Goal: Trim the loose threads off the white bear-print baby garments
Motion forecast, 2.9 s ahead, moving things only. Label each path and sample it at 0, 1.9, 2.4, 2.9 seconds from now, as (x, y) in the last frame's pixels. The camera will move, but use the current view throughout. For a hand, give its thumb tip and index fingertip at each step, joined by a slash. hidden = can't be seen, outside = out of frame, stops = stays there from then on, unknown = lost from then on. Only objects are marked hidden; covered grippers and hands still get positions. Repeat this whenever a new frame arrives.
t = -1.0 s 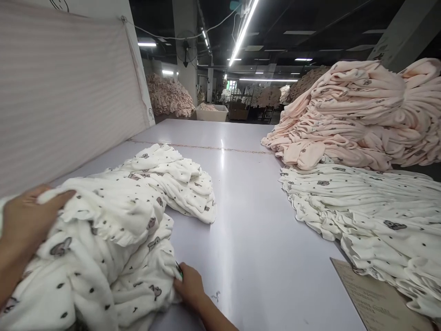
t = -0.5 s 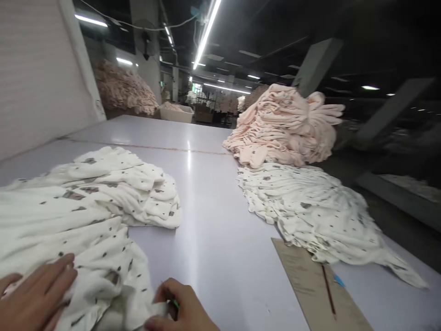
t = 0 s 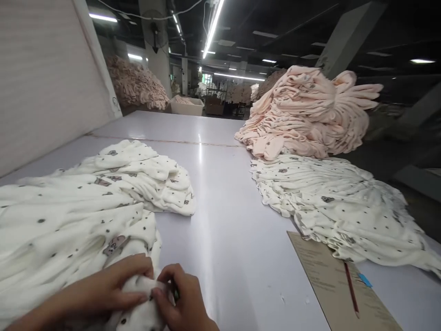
white bear-print baby garment: (103, 267) (55, 273) (73, 277) (76, 278)
green and black thread snips: (173, 290) (174, 266) (184, 276) (179, 274)
right hand: (155, 296)/(159, 286) (163, 268)/(170, 270) (171, 277)/(177, 283) (167, 273)/(170, 276)

